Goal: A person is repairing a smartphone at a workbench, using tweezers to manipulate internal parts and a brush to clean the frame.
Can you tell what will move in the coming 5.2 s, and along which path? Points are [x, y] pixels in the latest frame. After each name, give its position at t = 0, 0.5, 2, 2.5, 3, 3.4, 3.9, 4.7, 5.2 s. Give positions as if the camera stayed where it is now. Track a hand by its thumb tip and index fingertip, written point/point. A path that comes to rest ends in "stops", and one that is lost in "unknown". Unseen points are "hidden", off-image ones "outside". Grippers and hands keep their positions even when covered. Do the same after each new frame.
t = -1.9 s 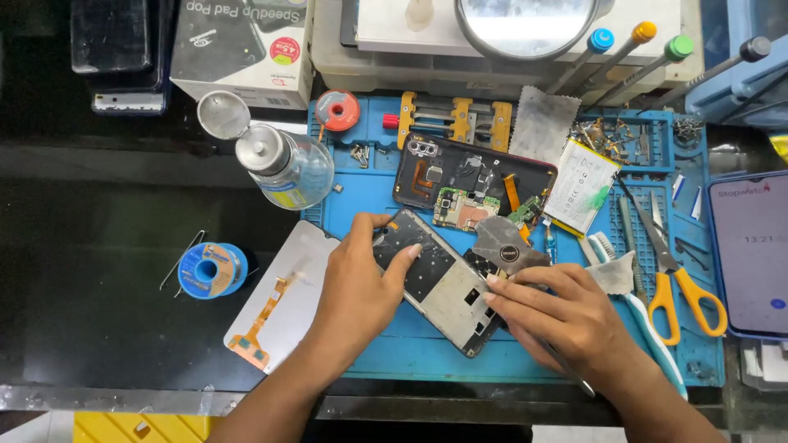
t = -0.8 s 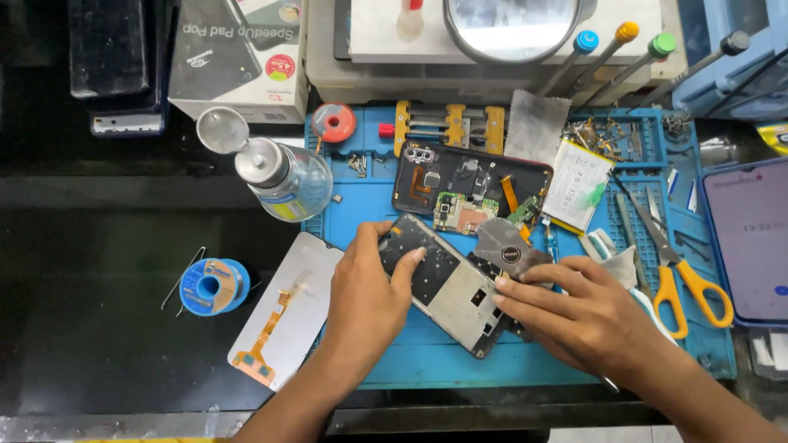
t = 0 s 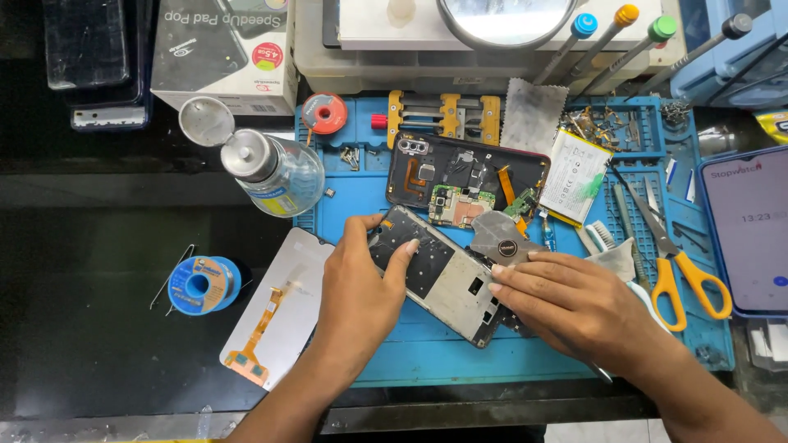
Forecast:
metal tweezers: [560, 335] [561, 335] [543, 316] [547, 324] [538, 320] [548, 327] [531, 292] [538, 320] [539, 324]
left hand: [409, 243]/[383, 225] [410, 241]/[384, 222] [417, 244]/[393, 227] [415, 250]/[392, 236] [415, 250]/[390, 235] [415, 251]/[391, 235] [419, 247]/[405, 215] [418, 239]/[412, 212] [430, 247]/[395, 192]
right hand: [510, 309]/[496, 291] [513, 311]/[498, 291] [504, 293]/[484, 280] [512, 301]/[486, 291] [500, 296]/[479, 284] [506, 307]/[484, 291] [489, 276]/[486, 238] [482, 282]/[475, 257] [473, 287]/[470, 252]

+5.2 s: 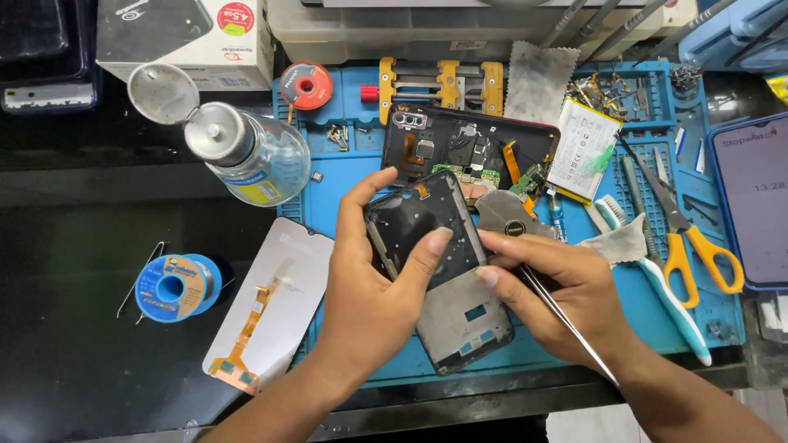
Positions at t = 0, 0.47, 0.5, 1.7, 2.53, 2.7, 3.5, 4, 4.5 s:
black and silver phone midframe: [438, 272] [413, 280] [411, 279] [412, 282] [421, 273] [420, 268] [421, 276] [436, 285] [428, 304]
metal tweezers: [560, 314] [555, 304] [548, 307] [500, 317] [533, 354] [540, 347] [580, 348] [589, 325] [595, 322]
left hand: [441, 235]/[396, 173] [404, 228]/[383, 191] [397, 226]/[376, 190] [392, 225]/[368, 197] [405, 222]/[372, 186] [402, 222]/[362, 184] [407, 223]/[374, 188] [427, 235]/[394, 193] [434, 248]/[399, 206]
right hand: [484, 275]/[480, 237] [508, 269]/[487, 241] [508, 281]/[485, 250] [511, 310]/[448, 267] [490, 325]/[488, 300] [492, 305]/[496, 303] [528, 310]/[542, 322] [527, 298]/[537, 295] [529, 301]/[535, 280]

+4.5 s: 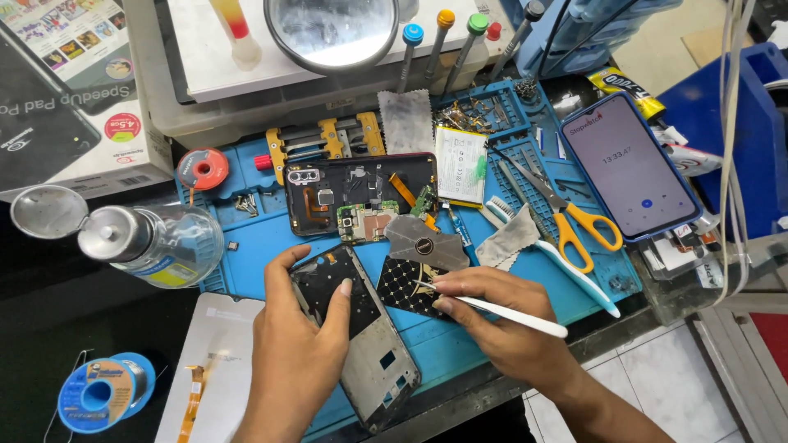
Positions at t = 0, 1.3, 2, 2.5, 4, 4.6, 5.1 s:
metal tweezers: [492, 309] [467, 334] [446, 351] [432, 337] [424, 339] stops
left hand: [345, 284]/[310, 254] [341, 286]/[323, 262] stops
right hand: [437, 307]/[436, 287] [422, 327]/[416, 317] [410, 338]/[400, 326] [402, 324]/[386, 311] [400, 321]/[383, 308] stops

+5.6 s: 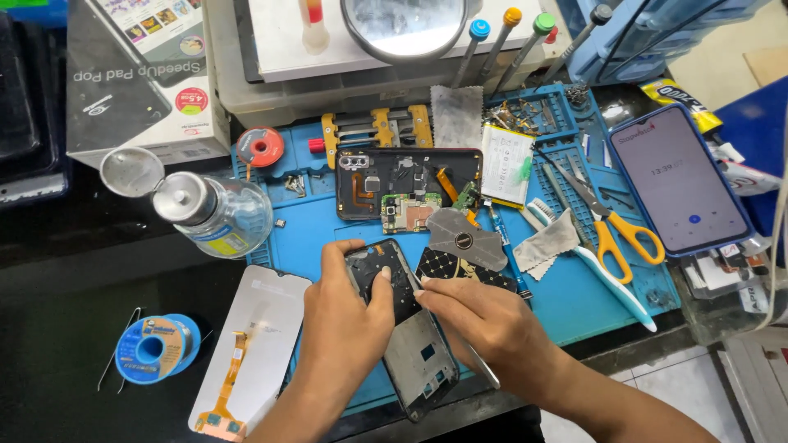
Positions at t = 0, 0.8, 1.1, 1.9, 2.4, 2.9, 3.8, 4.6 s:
black and silver phone midframe: [401, 329] [399, 326] [399, 320] [394, 318] [396, 319] [399, 319] [388, 318] [410, 315]
right hand: [435, 312]/[420, 297] [437, 309]/[427, 293] [433, 307]/[425, 292] [429, 299]/[419, 288] [428, 305]/[421, 290] [431, 308]/[422, 295] [433, 303]/[427, 294] [451, 311]/[437, 296]

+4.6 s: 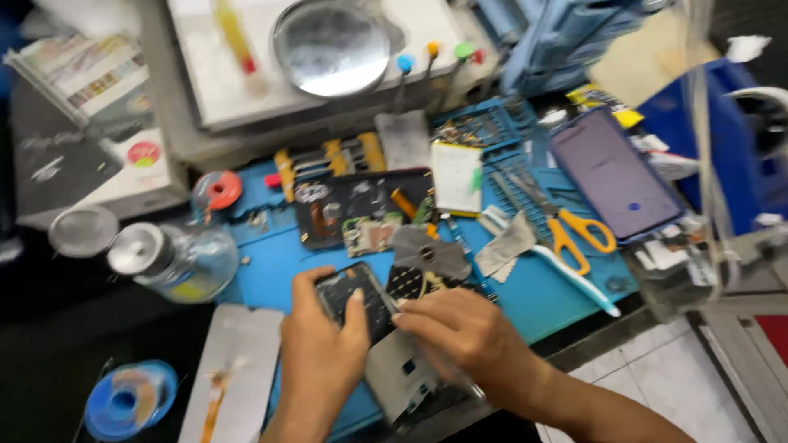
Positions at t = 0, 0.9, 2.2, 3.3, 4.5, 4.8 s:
black and silver phone midframe: [377, 342] [371, 351] [372, 352] [372, 352] [368, 351] [363, 373]
metal tweezers: [438, 352] [424, 345] [419, 340] [414, 331] [416, 326] [431, 334]
left hand: [356, 293]/[334, 274] [346, 301]/[330, 281] [347, 301]/[332, 281] [346, 302]/[332, 280] [343, 300]/[331, 279] [339, 308]/[343, 290]
right hand: [415, 332]/[399, 319] [400, 330]/[383, 316] [395, 317]/[378, 311] [390, 311]/[373, 303] [391, 304]/[375, 302] [400, 319]/[389, 315]

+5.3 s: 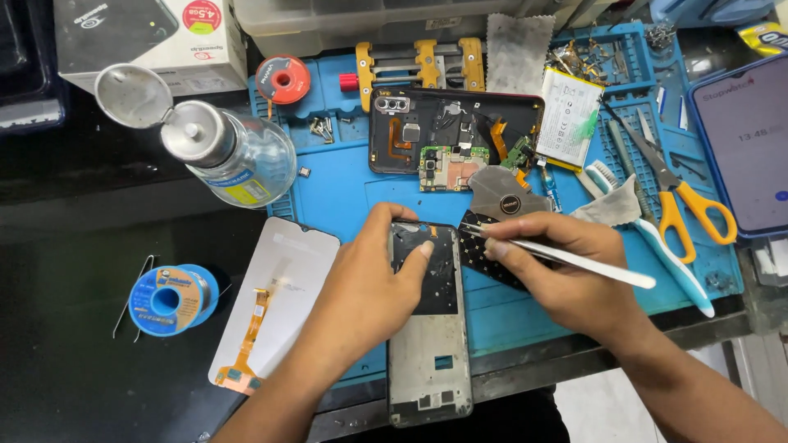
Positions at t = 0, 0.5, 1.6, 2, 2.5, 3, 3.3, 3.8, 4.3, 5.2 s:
black and silver phone midframe: [427, 320] [413, 314] stops
metal tweezers: [557, 256] [525, 183] [496, 156] [486, 168] [482, 182] [480, 190] [489, 194] [482, 206] [488, 208] [480, 208]
left hand: [422, 246]/[418, 227] [398, 237]/[394, 218] stops
right hand: [491, 249]/[489, 234] [459, 207]/[473, 198] [445, 198]/[451, 177] [438, 205]/[442, 189] [435, 210]/[441, 197] [440, 210]/[443, 205] [449, 212]/[451, 207] [436, 218]/[440, 212] [450, 215]/[450, 215] [451, 217]/[450, 216]

